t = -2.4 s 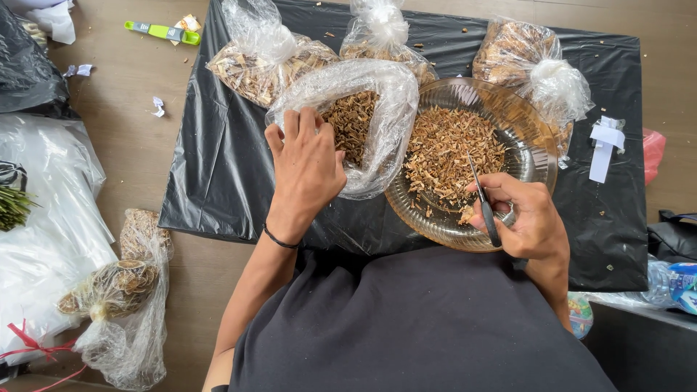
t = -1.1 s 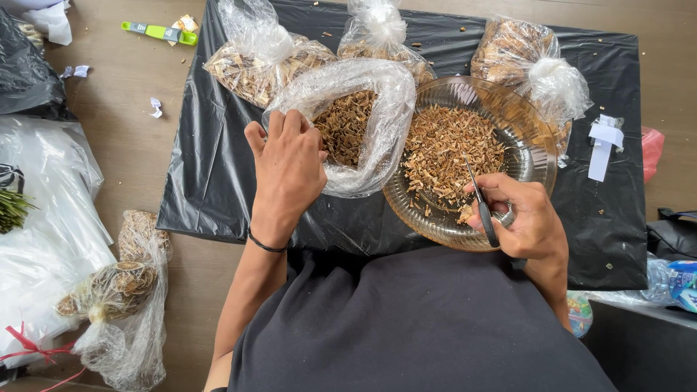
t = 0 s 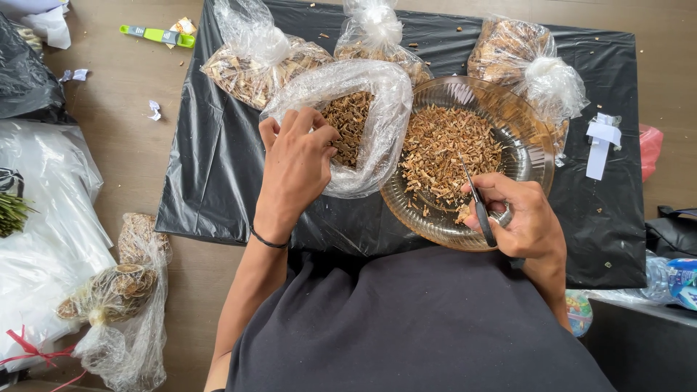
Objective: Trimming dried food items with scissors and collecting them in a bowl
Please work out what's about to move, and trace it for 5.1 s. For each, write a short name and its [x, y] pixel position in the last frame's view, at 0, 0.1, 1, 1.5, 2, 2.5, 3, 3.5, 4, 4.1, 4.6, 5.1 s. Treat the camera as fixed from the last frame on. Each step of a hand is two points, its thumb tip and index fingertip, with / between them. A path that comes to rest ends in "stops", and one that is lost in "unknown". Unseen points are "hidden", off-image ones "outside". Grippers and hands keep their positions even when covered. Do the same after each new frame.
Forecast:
black-handled scissors: [478, 203] [478, 203] [487, 198] [476, 195] [472, 193] stops
small bunch of dried brown food pieces: hidden hidden [454, 179] [448, 172] stops
left hand: [332, 148]/[336, 142] [332, 148]/[333, 145] [454, 179]/[453, 181] [442, 171]/[448, 171] [446, 168]/[446, 168] [444, 169]/[442, 173] [444, 170]/[441, 176] [443, 170]/[438, 175] [444, 169]/[442, 171] stops

